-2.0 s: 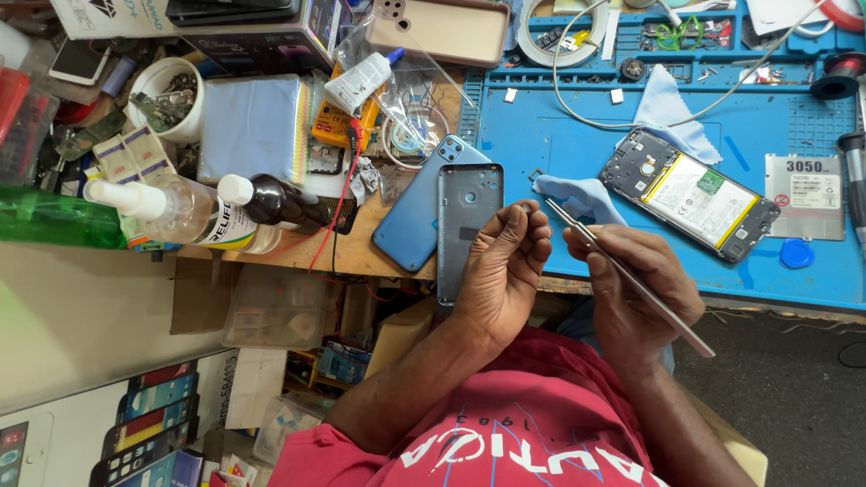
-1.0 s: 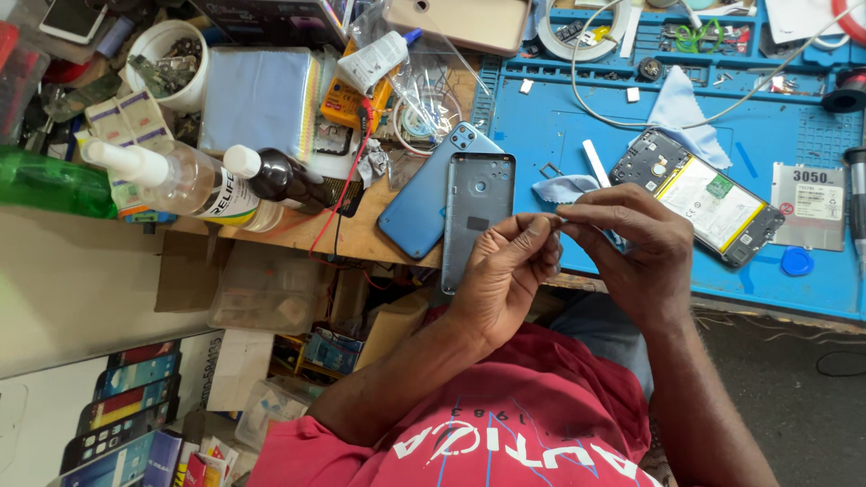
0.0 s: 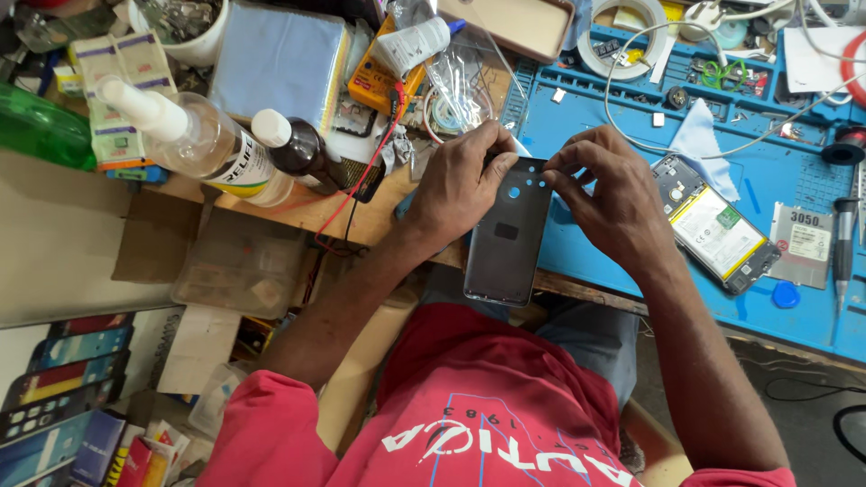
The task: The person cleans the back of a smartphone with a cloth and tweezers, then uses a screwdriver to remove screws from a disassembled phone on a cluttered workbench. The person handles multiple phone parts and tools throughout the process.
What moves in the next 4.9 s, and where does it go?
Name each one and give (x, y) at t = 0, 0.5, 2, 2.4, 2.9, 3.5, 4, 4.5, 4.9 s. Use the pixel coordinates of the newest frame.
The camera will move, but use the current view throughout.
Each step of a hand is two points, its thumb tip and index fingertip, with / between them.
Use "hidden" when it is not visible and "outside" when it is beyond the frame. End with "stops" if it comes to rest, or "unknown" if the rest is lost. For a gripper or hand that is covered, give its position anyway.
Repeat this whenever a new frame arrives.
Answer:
silver-blue phone back cover: (509, 230) (519, 237) (528, 247) (528, 250) (531, 256) (544, 249) (622, 263) (589, 241) (588, 240)
left hand: (515, 157)/(507, 152) (524, 164)/(525, 162) (539, 182)/(542, 173) (541, 190)/(542, 181) (543, 194)/(543, 185) (514, 157)/(539, 157) (576, 203)/(595, 181) (549, 179)/(567, 163) (556, 179)/(565, 158)
right hand: (544, 179)/(554, 170) (541, 183)/(550, 173) (557, 193)/(561, 166) (552, 198)/(558, 168) (552, 199)/(560, 167) (554, 250)/(568, 196) (604, 226)/(590, 206) (620, 240)/(607, 215) (620, 242)/(609, 213)

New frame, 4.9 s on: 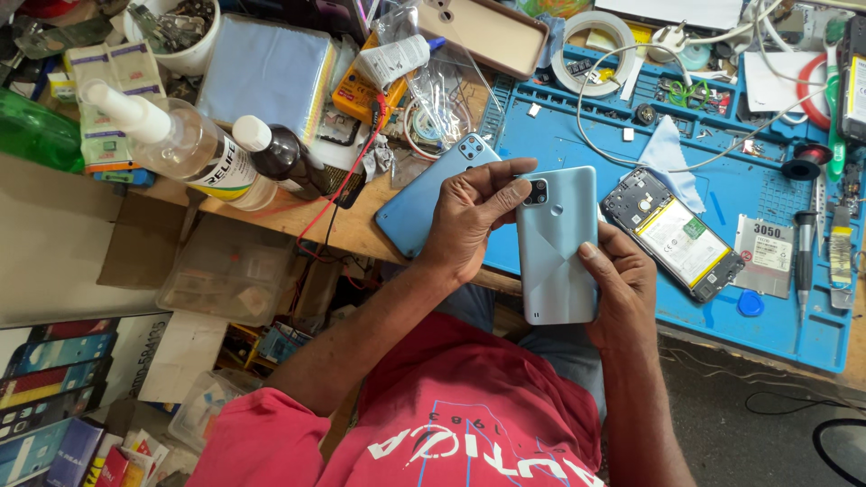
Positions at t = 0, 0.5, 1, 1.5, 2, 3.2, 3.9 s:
metal tweezers: (602, 208) (602, 208) (602, 208) (602, 208) (602, 208) (602, 208) (635, 87)
silver-blue phone back cover: (558, 246) (553, 246) (559, 244) (556, 247) (529, 233) (476, 171) (442, 132)
opened phone with exposed battery: (673, 235) (673, 235) (673, 235) (673, 235) (673, 235) (691, 228) (691, 230)
light blue cleaning cloth: (579, 215) (579, 215) (579, 215) (579, 215) (579, 215) (579, 215) (605, 116)
left hand: (523, 186)/(533, 167) (533, 188)/(531, 182) (525, 190)/(531, 172) (527, 178)/(521, 183) (446, 201)/(523, 181) (419, 124)/(461, 116) (411, 114)/(412, 61)
right hand: (586, 248)/(577, 221) (581, 252)/(578, 223) (584, 249)/(582, 220) (582, 252)/(577, 224) (564, 253)/(576, 219) (690, 276)/(733, 216) (621, 118)/(633, 98)

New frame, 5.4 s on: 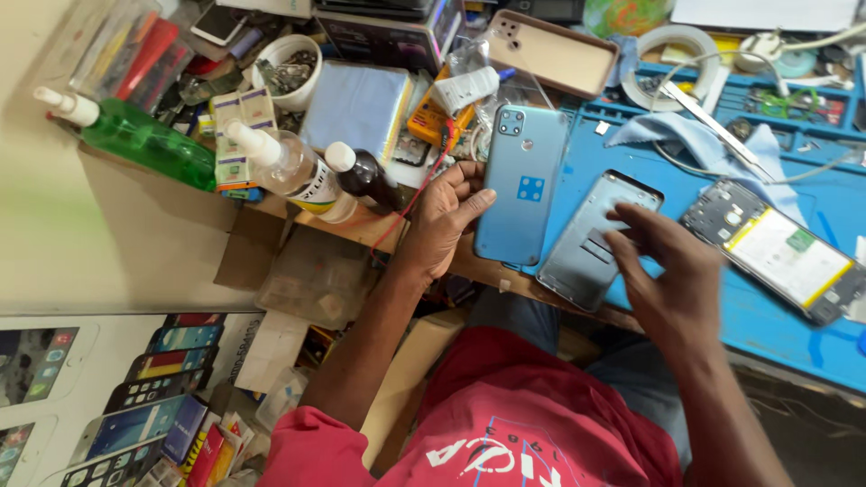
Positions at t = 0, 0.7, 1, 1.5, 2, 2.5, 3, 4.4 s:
silver-blue phone back cover: (598, 241) (598, 241) (598, 241) (598, 241) (599, 203) (625, 184) (632, 188) (568, 74)
blue phone back cover with black inside: (521, 185) (512, 167) (493, 112) (497, 174) stops
black SIM card tray: (597, 250) (597, 250) (597, 250) (597, 250) (587, 244) (579, 239) (571, 234) hidden
left hand: (492, 195)/(495, 175) (497, 190)/(493, 176) (487, 171)/(478, 166) (594, 296)/(584, 211) (544, 244)/(581, 198) (579, 235)/(595, 194) (569, 239)/(561, 180) (507, 219)/(512, 155)
right hand: (610, 238)/(621, 206) (574, 192)/(573, 162) (610, 215)/(616, 172) (707, 296)/(731, 254) (668, 284)/(685, 251) (626, 240)/(629, 195) (647, 231)/(645, 187) (616, 89)/(618, 72)

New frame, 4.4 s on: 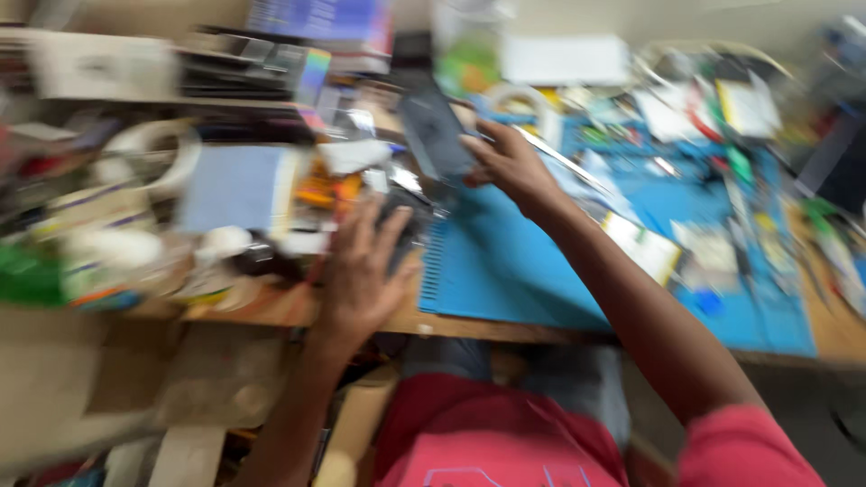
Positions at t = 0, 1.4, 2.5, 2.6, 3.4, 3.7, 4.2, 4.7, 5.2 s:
opened phone with exposed battery: (640, 246) (770, 231) (753, 226) (758, 226) (591, 259) (607, 250) (587, 249) stops
light blue cleaning cloth: (599, 187) (599, 187) (618, 186) (620, 187) (607, 190) stops
black precision screwdriver: (741, 250) (741, 250) (741, 250) (741, 250) (741, 250) (741, 250) (781, 261) (602, 244) (593, 249)
left hand: (410, 269)/(400, 210) (494, 273)/(482, 239) (605, 242)/(623, 234) (615, 233)/(625, 229) (540, 284)/(548, 219) (554, 281)/(560, 213) (527, 278)/(525, 203) (527, 280)/(530, 210) (529, 280)/(529, 211)
right hand: (475, 141)/(474, 126) (772, 271)/(791, 223) (765, 277)/(817, 244) (765, 278)/(817, 243) (671, 270)/(684, 225) (776, 253)/(791, 253) (767, 252)/(760, 255) (583, 255)/(631, 213) (574, 262)/(620, 228)

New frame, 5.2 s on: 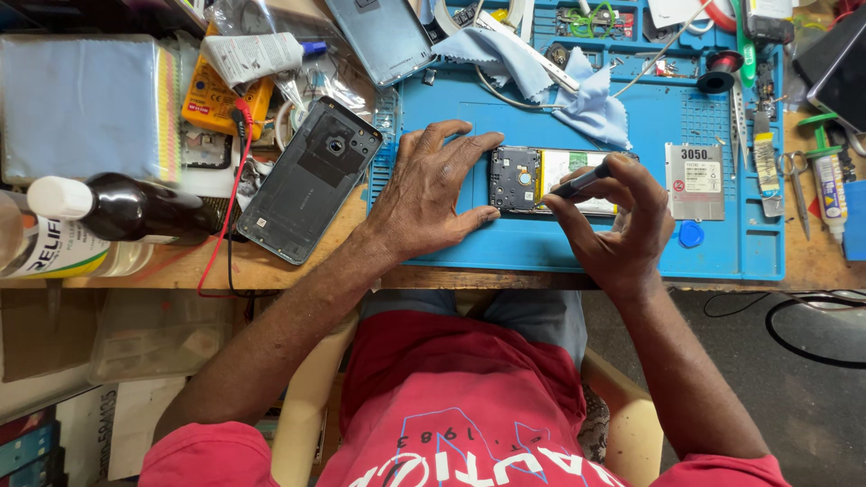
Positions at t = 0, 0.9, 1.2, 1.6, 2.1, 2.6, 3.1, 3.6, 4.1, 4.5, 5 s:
opened phone with exposed battery: (562, 183) (568, 197) (569, 197) (573, 199) (576, 198) (566, 192) (563, 192) (562, 191) (564, 191) (563, 191) (566, 203)
black precision screwdriver: (575, 184) (571, 180) (573, 181) (578, 177) (572, 179) (579, 186) (580, 176) (549, 185) (533, 192) (534, 186) (524, 190)
left hand: (495, 221)/(497, 135) (554, 202)/(593, 126) (563, 208)/(598, 129) (562, 201)/(603, 131) (564, 213)/(588, 150) (530, 183)/(548, 146) (508, 211)/(503, 198) (482, 227)/(498, 164) (490, 218)/(503, 179) (489, 221)/(503, 179) (510, 210)/(537, 145)
right hand: (550, 200)/(616, 160) (570, 192)/(580, 156) (570, 189)/(580, 152) (566, 197)/(579, 146) (559, 209)/(588, 163) (561, 208)/(603, 150) (558, 196)/(646, 131) (525, 211)/(569, 152) (516, 213)/(534, 156) (517, 212)/(540, 154) (526, 209)/(525, 160)

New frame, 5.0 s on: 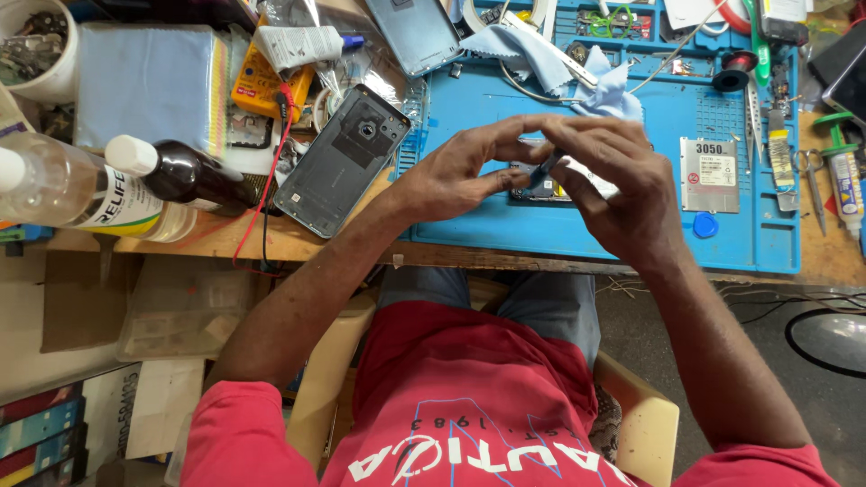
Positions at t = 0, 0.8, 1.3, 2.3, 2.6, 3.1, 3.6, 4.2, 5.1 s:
black precision screwdriver: (544, 168) (554, 163) (557, 161) (555, 160) (564, 153) (609, 129) (598, 104) (581, 103) (592, 91)
left hand: (530, 185)/(557, 124) (550, 189)/(554, 164) (547, 185)/(572, 125) (514, 175)/(521, 157) (515, 196)/(514, 180) (500, 200)/(507, 139) (514, 207)/(524, 112) (512, 198)/(524, 114) (581, 129)/(599, 62)
right hand: (545, 183)/(547, 132) (540, 198)/(558, 128) (548, 180)/(554, 129) (553, 181)/(569, 103) (551, 171)/(599, 97) (596, 137)/(662, 69) (581, 115)/(629, 49) (568, 116)/(584, 57) (579, 108)/(600, 38)

